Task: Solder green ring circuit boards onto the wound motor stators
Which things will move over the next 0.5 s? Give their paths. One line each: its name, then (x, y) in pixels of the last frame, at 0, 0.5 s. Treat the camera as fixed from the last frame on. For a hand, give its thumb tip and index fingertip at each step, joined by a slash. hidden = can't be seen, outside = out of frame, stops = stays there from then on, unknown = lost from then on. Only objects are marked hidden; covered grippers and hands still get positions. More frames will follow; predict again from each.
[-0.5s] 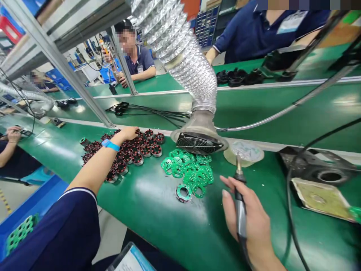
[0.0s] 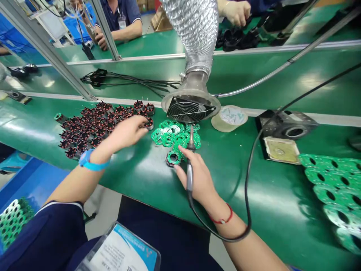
left hand: (144, 131)/(144, 124) (172, 167)/(175, 154)

